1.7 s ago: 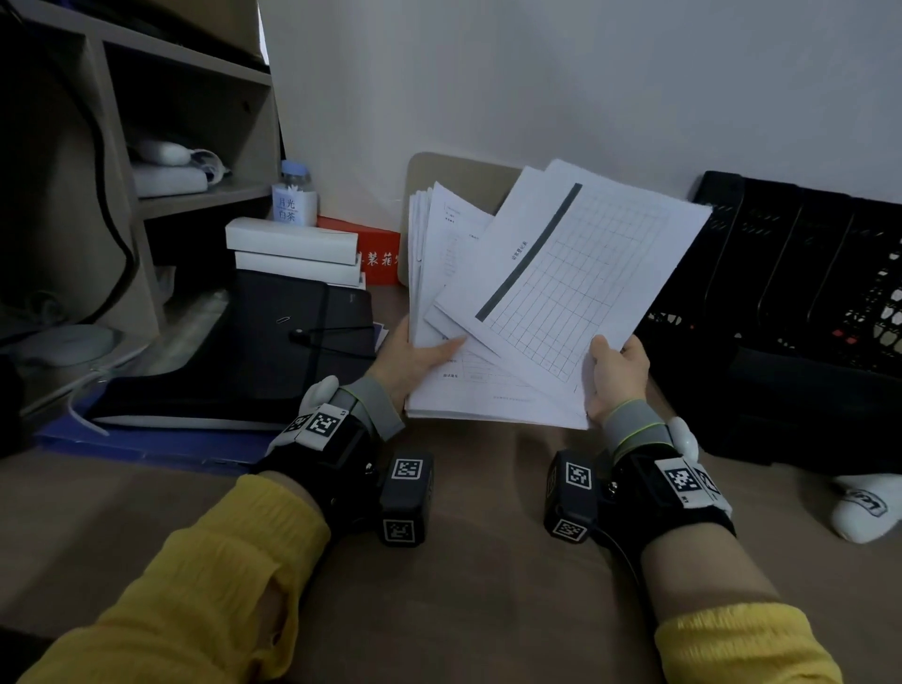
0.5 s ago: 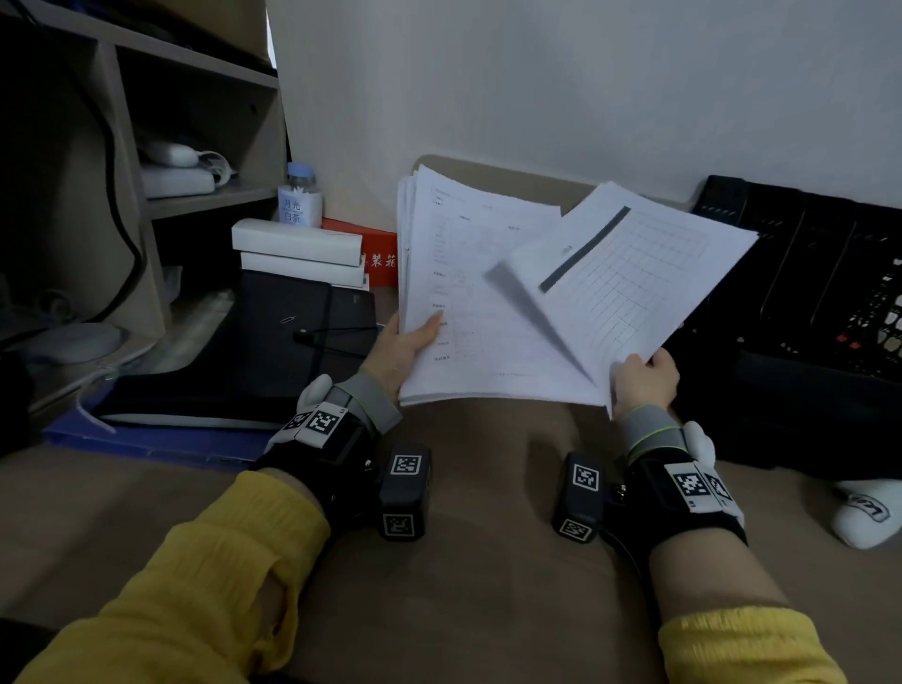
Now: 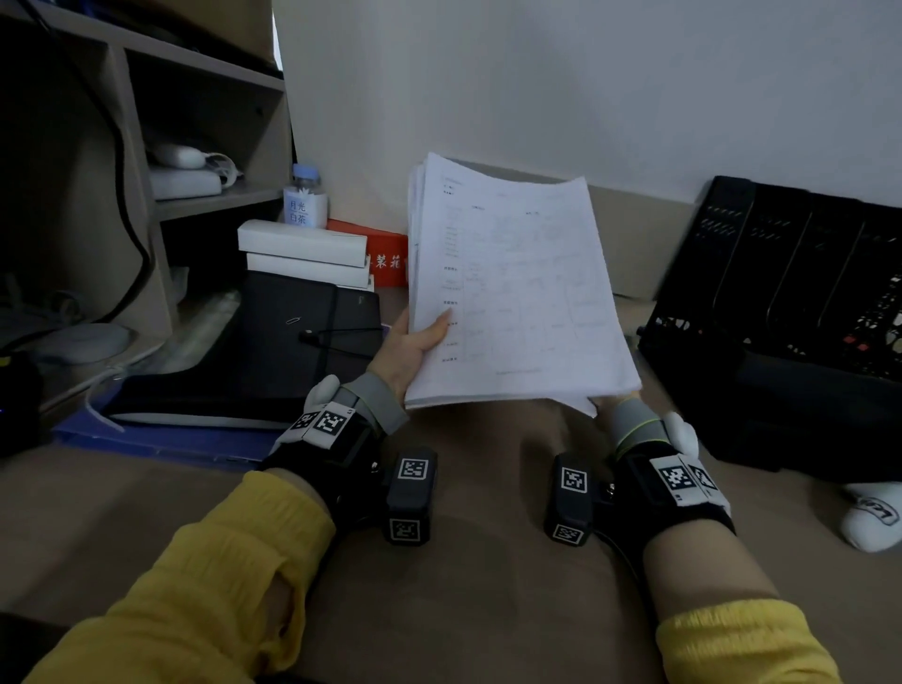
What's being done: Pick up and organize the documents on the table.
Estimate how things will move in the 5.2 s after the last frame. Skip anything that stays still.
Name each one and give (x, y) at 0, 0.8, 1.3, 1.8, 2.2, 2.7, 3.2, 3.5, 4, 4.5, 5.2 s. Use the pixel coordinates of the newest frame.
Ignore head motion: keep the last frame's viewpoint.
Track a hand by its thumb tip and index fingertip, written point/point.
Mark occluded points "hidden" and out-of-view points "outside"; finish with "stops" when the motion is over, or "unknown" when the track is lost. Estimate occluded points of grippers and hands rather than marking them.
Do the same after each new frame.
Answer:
thick stack of white documents: (513, 289) (506, 296) (506, 290) (502, 291) (503, 297) (478, 315) (480, 310) (479, 308) (485, 304) (488, 304) (431, 292)
blank table forms with dark header bar: (578, 405) (513, 414) (493, 409) (485, 405) (513, 409) (526, 407) stops
faintly printed form with handwriting: (516, 289) (507, 295) (508, 290) (504, 291) (505, 296) (482, 314) (485, 308) (483, 306) (489, 302) (492, 301) (523, 278)
left hand: (450, 315)/(449, 301) (447, 320)/(445, 307) (447, 317)/(443, 304) (446, 318)/(441, 306) (445, 321)/(440, 309) (438, 328)/(431, 316) (439, 325)/(433, 314) (437, 326)/(432, 316) (442, 322)/(436, 312) (443, 324)/(436, 312) (407, 282)/(436, 292)
right hand: (574, 385)/(563, 399) (537, 375)/(537, 369) (495, 435)/(506, 408) (497, 407)/(507, 390) (522, 391)/(520, 397) (549, 344)/(537, 346) (547, 347)/(551, 333) (549, 346)/(554, 324) (559, 339)/(564, 326) (556, 342)/(560, 339) (576, 339)/(579, 342)

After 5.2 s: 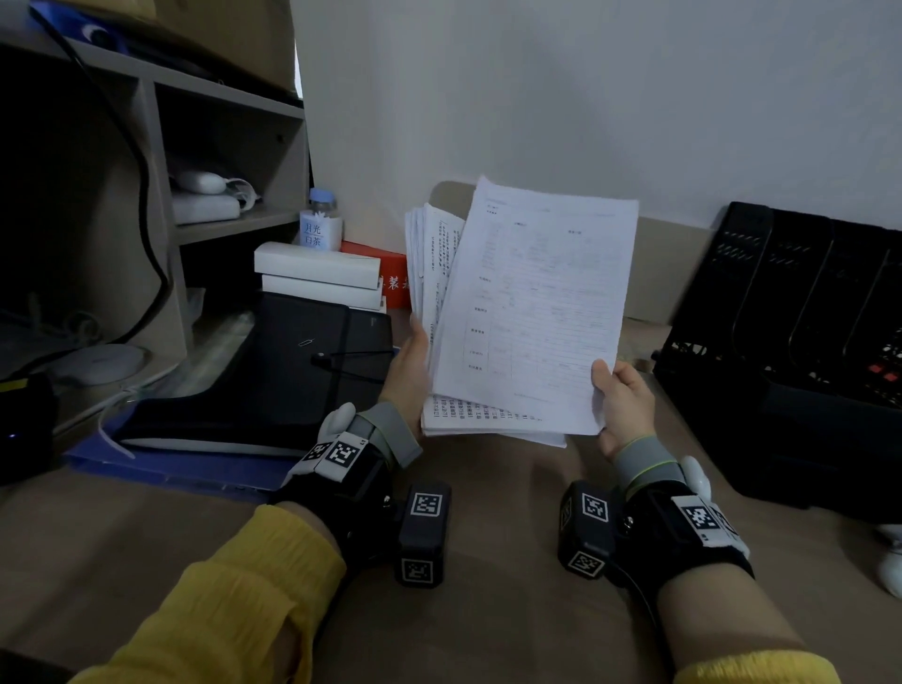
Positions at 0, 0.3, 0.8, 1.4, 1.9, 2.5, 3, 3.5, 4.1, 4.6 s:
thick stack of white documents: (444, 317) (443, 317) (482, 319) (514, 306) (508, 312) (494, 328) (489, 336) (495, 334) (448, 320) (465, 325)
faintly printed form with handwriting: (538, 306) (537, 308) (607, 309) (564, 419) (525, 430) (545, 440) stops
sheets with dense black text: (448, 317) (444, 313) (484, 319) (517, 307) (511, 313) (499, 330) (492, 337) (498, 335) (537, 318) (567, 328)
left hand: (421, 308)/(449, 317) (443, 328)/(448, 325) (433, 328)/(443, 323) (434, 321)/(449, 318) (433, 324)/(445, 319) (431, 331)/(444, 330) (433, 333)/(443, 334) (436, 333)/(446, 332) (432, 323)/(445, 329) (430, 327)/(443, 330)
right hand: (592, 365)/(595, 370) (592, 365)/(612, 352) (614, 381)/(615, 375) (582, 390)/(584, 391) (560, 391)/(551, 382) (601, 368)/(589, 364) (562, 380)/(546, 365) (566, 367)/(570, 378) (584, 376)/(583, 363) (612, 398)/(612, 380)

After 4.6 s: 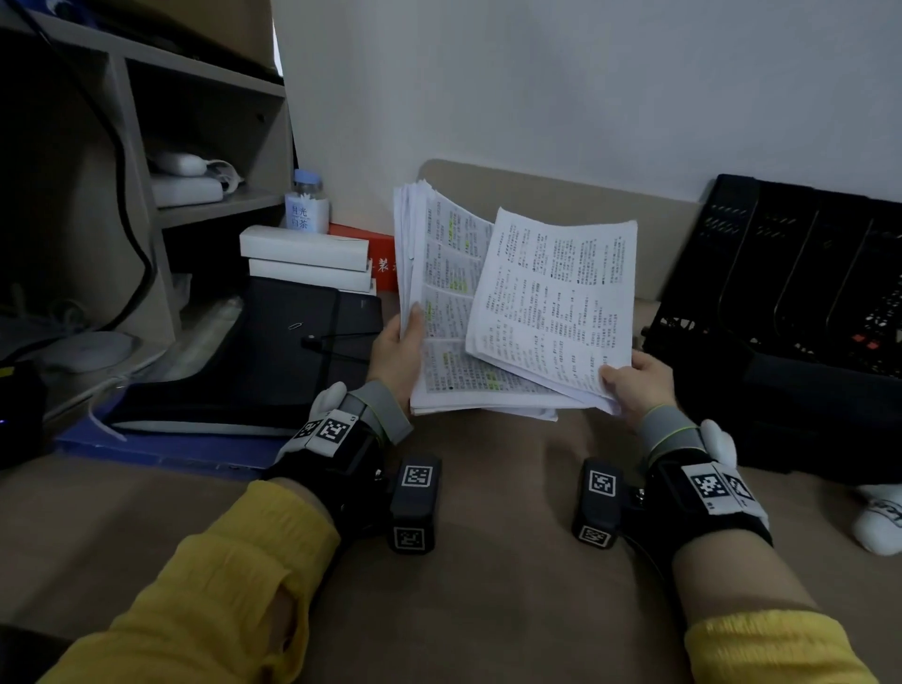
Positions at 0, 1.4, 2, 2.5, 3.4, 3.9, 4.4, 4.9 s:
thick stack of white documents: (454, 303) (515, 308) (516, 317) (517, 315) (529, 319) (466, 308) (448, 304) (486, 303)
sheets with dense black text: (555, 303) (633, 375) (629, 383) stops
notes with yellow highlights: (457, 303) (526, 311) (525, 321) (531, 320) (547, 318) (567, 309) (541, 317) (610, 314)
notes with green and pink highlights: hidden hidden hidden hidden hidden (472, 302) (452, 293) (486, 303)
left hand: (419, 306)/(433, 309) (447, 301)/(458, 308) (454, 306)/(456, 315) (456, 304)/(461, 315) (457, 305)/(463, 322) (458, 301)/(463, 317) (438, 303)/(449, 308) (431, 301)/(447, 307)
right hand: (601, 372)/(601, 355) (580, 415)/(591, 397) (629, 347)/(617, 350) (603, 342)/(590, 333) (599, 351)/(611, 364) (620, 343)/(620, 357) (578, 378)/(593, 416) (683, 369)/(680, 369)

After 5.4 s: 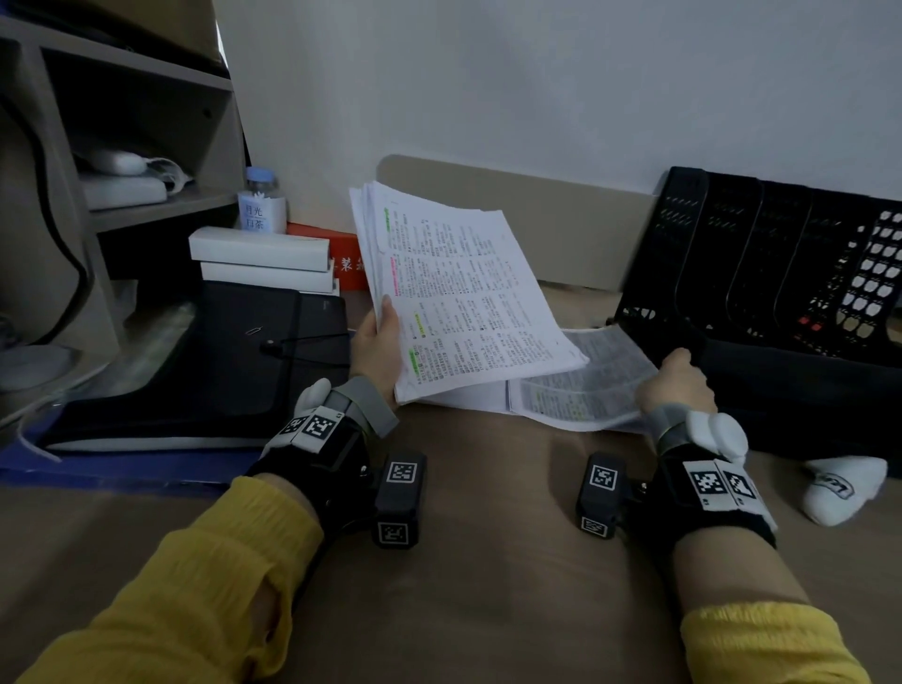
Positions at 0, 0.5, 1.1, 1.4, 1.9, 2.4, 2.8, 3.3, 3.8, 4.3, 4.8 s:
thick stack of white documents: (459, 293) (469, 301) (472, 306) (482, 307) (414, 315) (406, 314) (402, 313) (425, 300) (446, 302) (458, 290) (459, 290)
notes with yellow highlights: (585, 375) (583, 375) (572, 404) (572, 404) (572, 404) (572, 404) (572, 404) (572, 404) hidden hidden hidden
notes with green and pink highlights: (464, 293) (471, 301) (471, 306) (480, 304) (505, 287) (509, 267) (491, 276) (518, 274) (572, 352) (562, 384) (563, 377)
typed document with paragraphs: hidden hidden hidden hidden (420, 326) (411, 314) (405, 303) (428, 300) (449, 302) (461, 290) (462, 290)
left hand: (390, 300)/(406, 299) (399, 304)/(414, 305) (408, 302)/(420, 309) (411, 299)/(421, 307) (402, 294)/(409, 301) (421, 293)/(422, 292) (431, 310)/(420, 296) (430, 325)/(424, 301) (418, 325)/(408, 302) (414, 316)/(408, 291) (415, 317)/(408, 294)
right hand: (662, 386)/(670, 372) (575, 404)/(584, 396) (541, 335)/(535, 306) (556, 330)/(565, 353) (593, 323)/(589, 334) (593, 311)/(593, 319) (570, 331)/(574, 331) (587, 337)/(589, 332) (649, 371)/(633, 345) (624, 378)/(628, 345) (542, 422)/(529, 395)

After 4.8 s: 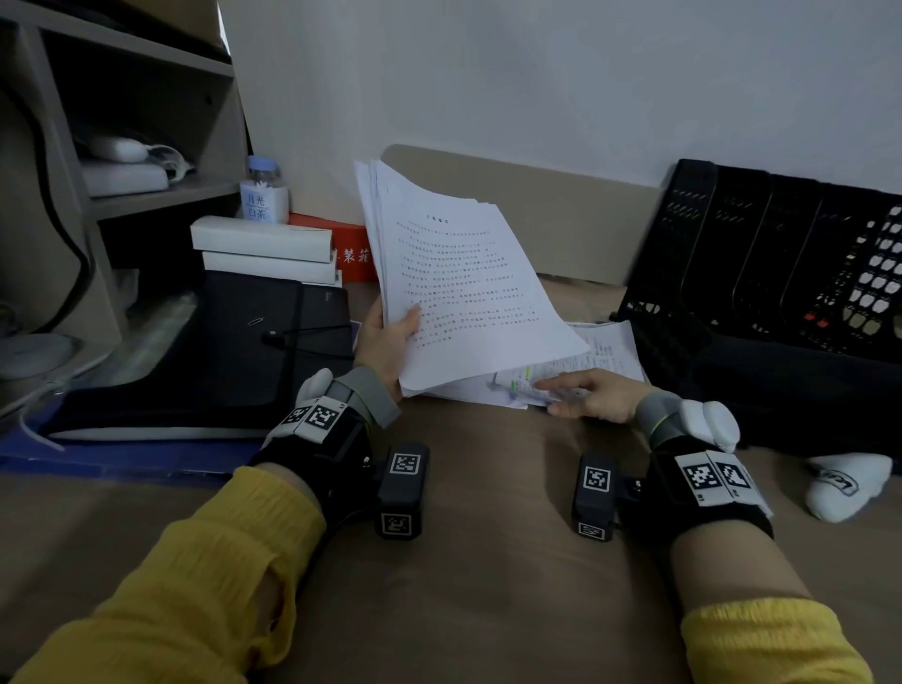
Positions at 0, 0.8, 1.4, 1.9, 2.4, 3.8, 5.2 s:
thick stack of white documents: (464, 282) (472, 289) (479, 296) (488, 299) (427, 298) (453, 202) (479, 293)
notes with green and pink highlights: (575, 369) (590, 390) stops
typed document with paragraphs: (467, 282) (475, 289) (482, 294) (494, 297) (528, 290) (459, 386) (454, 408)
contract with title cover page: hidden hidden hidden hidden (429, 298) (458, 202) (483, 293)
left hand: (419, 309)/(412, 286) (424, 313)/(422, 293) (427, 315)/(420, 294) (435, 313)/(432, 298) (426, 293)/(419, 288) (384, 228)/(387, 215) (418, 269)/(426, 264)
right hand: (546, 416)/(532, 389) (593, 346)/(564, 355) (560, 320)/(547, 290) (565, 331)/(576, 341) (604, 325)/(603, 335) (538, 398)/(534, 403) (544, 344)/(548, 309)

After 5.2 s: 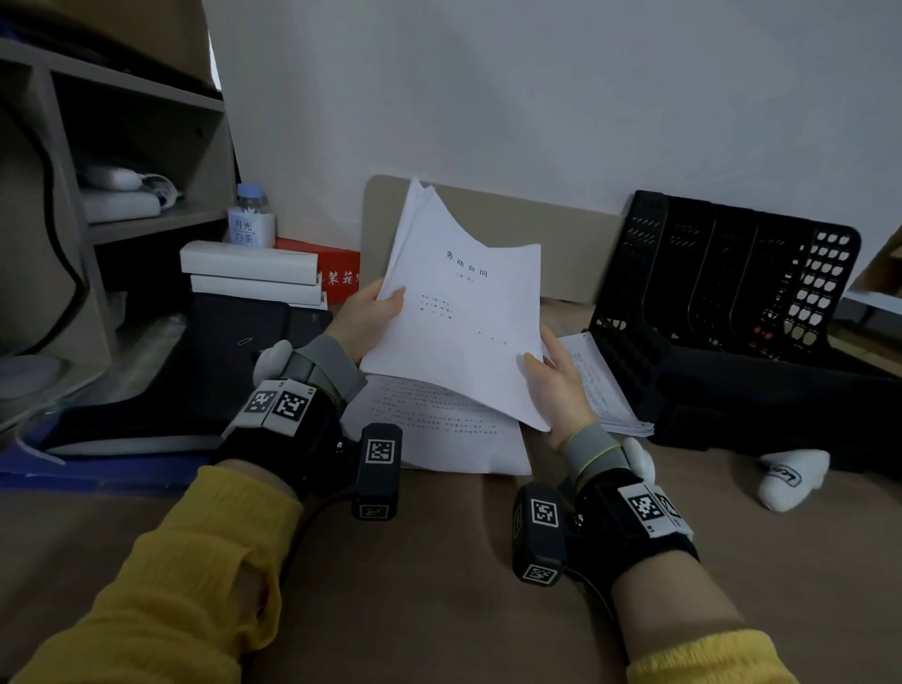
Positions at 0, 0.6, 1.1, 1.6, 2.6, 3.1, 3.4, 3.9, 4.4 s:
thick stack of white documents: (459, 310) (398, 281) (425, 244) (442, 267) (440, 302) (444, 307) (445, 304) (450, 305) (406, 267)
contract with title cover page: (464, 310) (491, 296) (511, 342) (431, 397) (438, 414) stops
certificate sheet with short text: hidden hidden (432, 244) (446, 267) (444, 302) (449, 307) (449, 304) (465, 308) (487, 308)
left hand: (403, 289)/(410, 285) (387, 284)/(399, 289) (354, 259)/(360, 270) (366, 259)/(381, 271) (374, 281)/(385, 287) (378, 278)/(384, 288) (377, 278)/(385, 285) (391, 277)/(401, 284) (393, 271)/(409, 277)
right hand: (520, 356)/(522, 324) (546, 367)/(546, 372) (547, 399)/(539, 399) (508, 407)/(506, 416) (554, 361)/(532, 364) (522, 358)/(512, 333) (520, 363)/(522, 332) (526, 359)/(535, 357) (549, 365)/(554, 361)

